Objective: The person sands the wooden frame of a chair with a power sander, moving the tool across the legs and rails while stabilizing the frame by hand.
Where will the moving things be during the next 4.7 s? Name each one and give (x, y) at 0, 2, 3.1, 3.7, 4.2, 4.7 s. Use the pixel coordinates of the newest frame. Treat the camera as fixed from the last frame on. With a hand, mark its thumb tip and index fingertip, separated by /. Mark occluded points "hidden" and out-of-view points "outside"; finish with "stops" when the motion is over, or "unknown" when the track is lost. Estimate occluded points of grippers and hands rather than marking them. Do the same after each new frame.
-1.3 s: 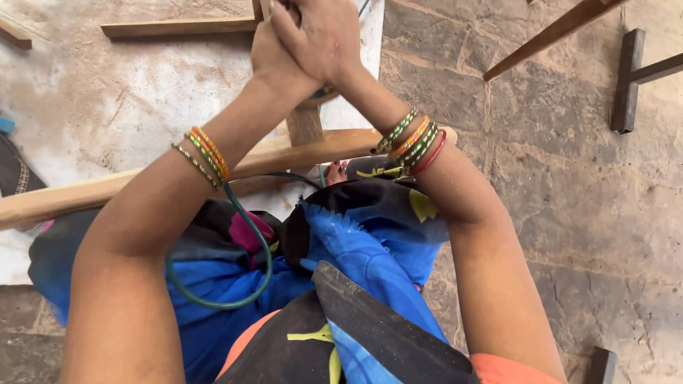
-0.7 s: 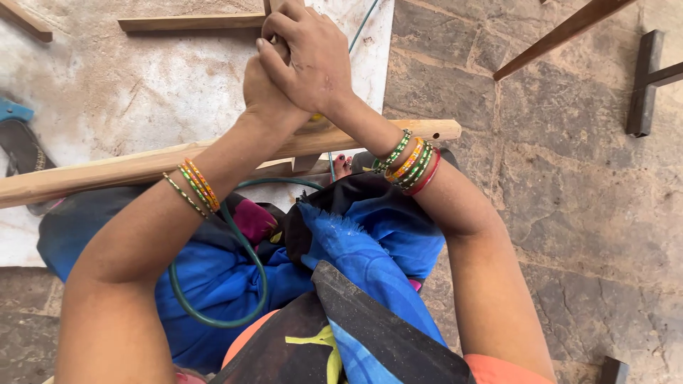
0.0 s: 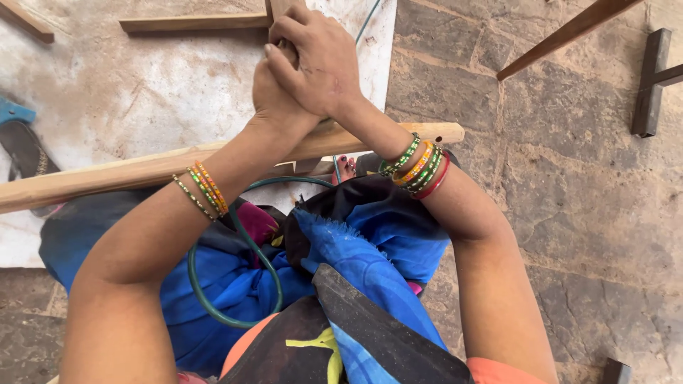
black and yellow power sander with green hose: (304, 91) outside (286, 89) (145, 63) outside outside
wooden chair frame: (307, 137) (307, 137) (307, 137) (307, 137) (262, 72) (269, 41)
left hand: (322, 72)/(308, 44) outside (305, 83)/(279, 24) (149, 44)/outside unknown
right hand: (268, 50)/(279, 43) outside (288, 38)/(294, 2) (261, 162)/(255, 129) (257, 208)/(243, 171) (255, 213)/(241, 173)

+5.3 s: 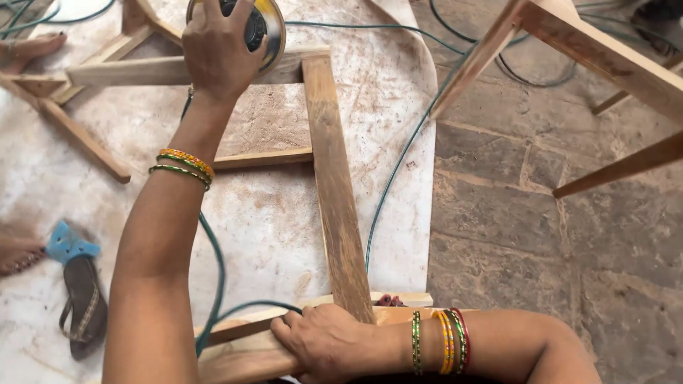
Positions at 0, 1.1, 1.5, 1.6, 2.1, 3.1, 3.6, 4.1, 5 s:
black and yellow power sander with green hose: (248, 28) (314, 22) (334, 8) (339, 7) (332, 24) (267, 6) (287, 37) (284, 39) (277, 46)
left hand: (267, 39)/outside (321, 24)/outside (337, 10)/outside (344, 8)/outside (341, 11)/outside outside (290, 29)/outside (290, 38)/(281, 4) (282, 50)/(272, 13)
right hand: (297, 376)/(290, 334) (290, 347)/(280, 326) (290, 347)/(281, 330) (288, 343)/(283, 329) (288, 346)/(284, 330) (291, 356)/(289, 342) (288, 350)/(281, 338) (294, 355)/(287, 338) (294, 365)/(293, 342)

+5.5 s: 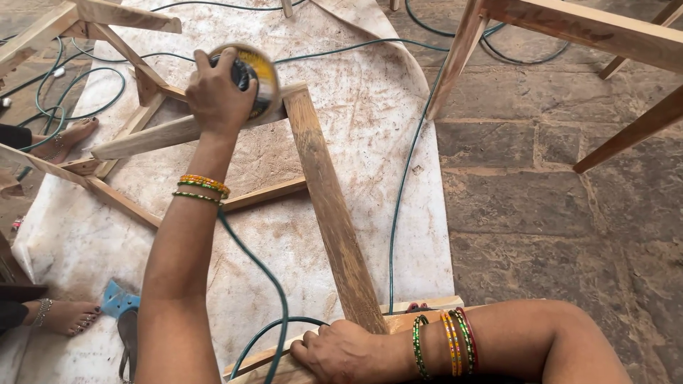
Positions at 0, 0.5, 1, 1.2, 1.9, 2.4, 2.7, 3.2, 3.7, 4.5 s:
black and yellow power sander with green hose: (245, 79) (247, 79) (245, 82) (245, 80) (214, 83) (205, 83) (138, 122) (230, 106) (153, 129) (120, 123)
left hand: (253, 82)/(233, 52) (255, 82)/(236, 52) (255, 86)/(236, 59) (256, 82)/(237, 53) (220, 87)/(195, 62) (209, 82)/(181, 59) (144, 117)/(108, 102) (250, 112)/(223, 89) (166, 121)/(128, 110) (120, 119)/(88, 111)
right hand: (311, 374)/(307, 348) (308, 374)/(307, 348) (314, 379)/(311, 348) (312, 377)/(309, 349) outside/(312, 345) outside/(309, 343) outside/(320, 354) (329, 368)/(312, 339) (339, 367)/(320, 333) (325, 343)/(314, 333)

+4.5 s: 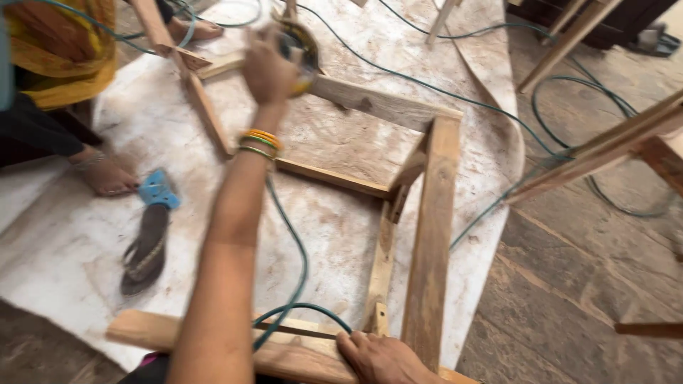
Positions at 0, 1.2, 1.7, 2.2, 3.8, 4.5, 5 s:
black and yellow power sander with green hose: (290, 53) (273, 58) (354, 68) (357, 78) (256, 65) (234, 146) (187, 342)
wooden chair frame: (412, 226) (409, 229) (409, 229) (397, 236) (396, 226) (392, 282) (385, 304)
left hand: (293, 50)/(276, 29) (279, 52)/(256, 37) (364, 70)/(351, 42) (365, 82)/(356, 57) (244, 52)/(218, 42) (231, 132)/(159, 95) (216, 341)/(121, 305)
right hand: (354, 357)/(346, 341) outside/(345, 341) (348, 383)/(342, 347) outside/(334, 351) (341, 376)/(336, 344) outside/(334, 352) outside/(312, 355)

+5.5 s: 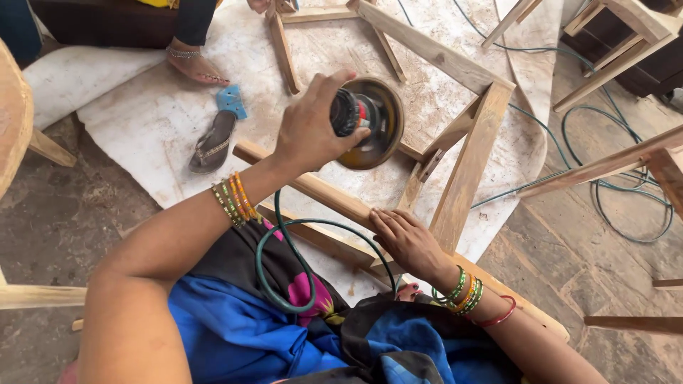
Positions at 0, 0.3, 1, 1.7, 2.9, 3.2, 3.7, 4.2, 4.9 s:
black and yellow power sander with green hose: (357, 117) (385, 121) (355, 116) (320, 127) (275, 104) (245, 98) (243, 93) (271, 86) (286, 85)
wooden chair frame: (443, 171) (447, 175) (440, 158) (440, 158) (457, 176) (476, 167) (479, 151) (482, 148) (487, 143)
left hand: (366, 133)/(354, 72) (391, 138)/(383, 80) (353, 128)/(340, 96) (312, 132)/(298, 122) (257, 104)/(253, 117) (241, 106)/(238, 120) (236, 110)/(232, 124) (258, 106)/(252, 120) (277, 130)/(267, 102)
right hand: (375, 239)/(372, 213) (389, 246)/(384, 221) (438, 225)/(436, 216) (478, 250)/(483, 228) (529, 268)/(562, 266) (580, 228)/(614, 223) (641, 144)/outside unknown

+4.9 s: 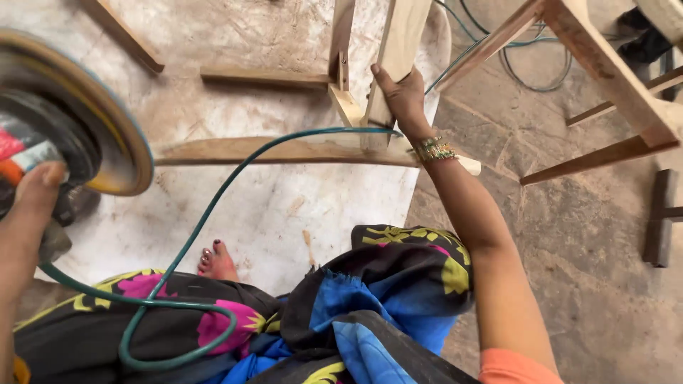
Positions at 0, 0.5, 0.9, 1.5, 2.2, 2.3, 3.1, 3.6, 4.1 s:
black and yellow power sander with green hose: (48, 139) (79, 138) (107, 163) (162, 157) (155, 125) (155, 129) (11, 154) (11, 160) (67, 149)
wooden chair frame: (368, 80) (384, 71) (381, 94) (374, 98) (388, 93) (392, 93) (392, 77) (359, 71) (371, 55)
left hand: (76, 209)/(37, 173) (106, 157)/outside (149, 178)/(23, 133) (190, 171)/(114, 121) (179, 139)/(110, 100) (174, 141)/(105, 103) (23, 196)/(13, 178) (25, 188)/(10, 175) (97, 175)/(3, 149)
right hand: (375, 68)/(382, 69) (392, 88)/(403, 92) (403, 107)/(413, 107) (395, 69)/(444, 47) (417, 40)/(460, 22) (417, 33)/(459, 20) (411, 28)/(465, 2) (390, 36)/(430, 13) (403, 18)/(438, 15)

